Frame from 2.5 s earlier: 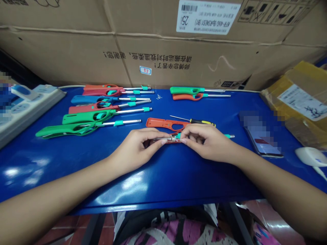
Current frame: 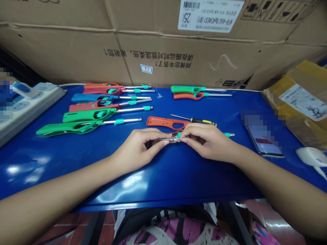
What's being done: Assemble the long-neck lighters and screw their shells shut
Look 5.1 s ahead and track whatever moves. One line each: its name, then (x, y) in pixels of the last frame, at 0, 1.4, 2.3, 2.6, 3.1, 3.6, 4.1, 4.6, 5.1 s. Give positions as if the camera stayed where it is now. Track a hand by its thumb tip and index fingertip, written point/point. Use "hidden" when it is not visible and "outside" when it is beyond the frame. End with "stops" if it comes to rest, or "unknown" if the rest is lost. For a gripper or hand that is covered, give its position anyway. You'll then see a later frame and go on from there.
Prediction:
left hand: (169, 143)/(174, 138) (169, 141)/(173, 137) (169, 144)/(174, 138) (167, 140)/(174, 135) (162, 142)/(172, 140) (165, 141)/(170, 141) (167, 145)/(174, 142) (168, 145)/(172, 141) (166, 144)/(168, 142)
right hand: (184, 140)/(181, 142) (185, 139)/(182, 139) (185, 142)/(179, 144) (184, 138)/(180, 137) (185, 138)/(181, 135) (183, 146)/(172, 141) (181, 147)/(169, 139) (180, 146)/(172, 137) (179, 144)/(173, 141)

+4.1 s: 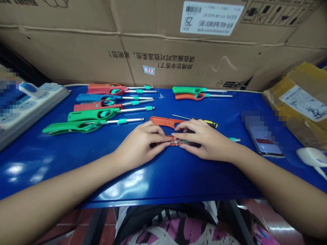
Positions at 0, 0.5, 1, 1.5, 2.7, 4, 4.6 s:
left hand: (169, 144)/(176, 141) (170, 144)/(174, 140) (168, 143)/(170, 142) (163, 141)/(165, 138) (168, 140)/(169, 138) (168, 148)/(180, 141) (163, 144)/(167, 130)
right hand: (182, 146)/(171, 139) (182, 145)/(174, 137) (181, 144)/(175, 140) (183, 147)/(173, 132) (193, 138)/(192, 141) (186, 140)/(181, 138) (193, 130)/(179, 126)

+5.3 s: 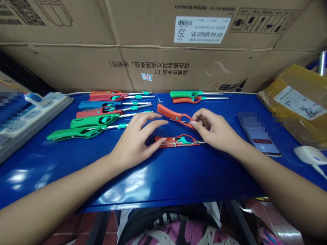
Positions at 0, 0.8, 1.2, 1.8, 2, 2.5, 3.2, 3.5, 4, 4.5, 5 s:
orange long-neck lighter body: (178, 142) (178, 144) (178, 144) (178, 145) (179, 145) (179, 143) (178, 139) (177, 139) (176, 137) (176, 138) (173, 134)
orange lighter shell half: (176, 116) (176, 141) (176, 141) (176, 141) (177, 142) (178, 139) (177, 136) (175, 135) (174, 135) (174, 137) (170, 134)
left hand: (164, 138)/(168, 125) (169, 149)/(171, 136) (168, 148)/(171, 136) (169, 149)/(172, 138) (169, 149)/(172, 138) (167, 147)/(169, 138) (165, 144)/(166, 139) (168, 140)/(162, 147) (170, 140)/(173, 133) (169, 141)/(173, 136) (165, 131)/(165, 131)
right hand: (191, 124)/(193, 125) (185, 147)/(182, 136) (187, 145)/(182, 136) (186, 147)/(183, 138) (186, 147)/(183, 137) (187, 146)/(182, 141) (187, 144)/(181, 136) (187, 141)/(181, 136) (187, 141)/(178, 134) (183, 143)/(176, 138) (186, 139)/(188, 142)

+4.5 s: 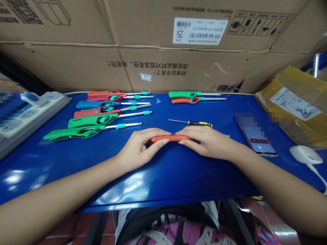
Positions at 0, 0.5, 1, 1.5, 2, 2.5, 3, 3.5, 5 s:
orange long-neck lighter body: (174, 138) (172, 134) (165, 131) (159, 121) (170, 138) (168, 135) (168, 136) (174, 136) (176, 140)
orange lighter shell half: (173, 137) (169, 134) (159, 132) (152, 122) (163, 138) (162, 135) (162, 135) (171, 135) (173, 138)
left hand: (167, 141)/(171, 136) (164, 131)/(164, 131) (159, 135)/(159, 134) (152, 123)/(150, 124) (163, 144)/(163, 137) (163, 142)/(163, 136) (165, 141)/(164, 137) (166, 140)/(171, 133) (169, 147)/(170, 134)
right hand: (182, 143)/(175, 138) (184, 139)/(186, 142) (194, 133)/(193, 126) (203, 123)/(200, 120) (187, 140)/(191, 148) (188, 136)/(190, 140) (185, 139)/(189, 142) (181, 142)/(175, 135) (183, 142)/(178, 133)

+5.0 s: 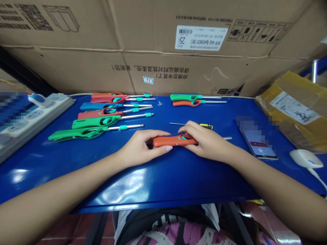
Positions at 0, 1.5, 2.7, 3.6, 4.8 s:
orange long-neck lighter body: (177, 142) (180, 141) (184, 149) (187, 151) (187, 151)
black and yellow screwdriver: (199, 125) (192, 125) (191, 97) (189, 122) (184, 120)
left hand: (170, 149)/(171, 136) (165, 146)/(174, 139) (166, 153)/(171, 145) (166, 137)/(165, 135) (152, 124)/(154, 120)
right hand: (184, 144)/(179, 135) (199, 129)/(198, 127) (195, 95)/(201, 104) (197, 107)/(197, 117) (193, 107)/(188, 117)

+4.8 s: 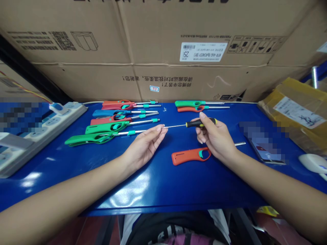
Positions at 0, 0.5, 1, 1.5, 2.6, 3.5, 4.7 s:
black and yellow screwdriver: (190, 125) (193, 124) (208, 123) (208, 128) (198, 143) (195, 141) (198, 146)
left hand: (159, 128)/(161, 125) (165, 130)/(167, 123) (175, 161)/(179, 146) (178, 164)/(182, 151) (181, 166)/(185, 155) (182, 166)/(185, 155) (181, 167)/(187, 153)
right hand: (199, 113)/(194, 122) (205, 108)/(199, 121) (226, 99)/(218, 114) (214, 114)/(213, 109) (195, 138)/(196, 129) (197, 142)/(196, 117) (194, 146)/(199, 119)

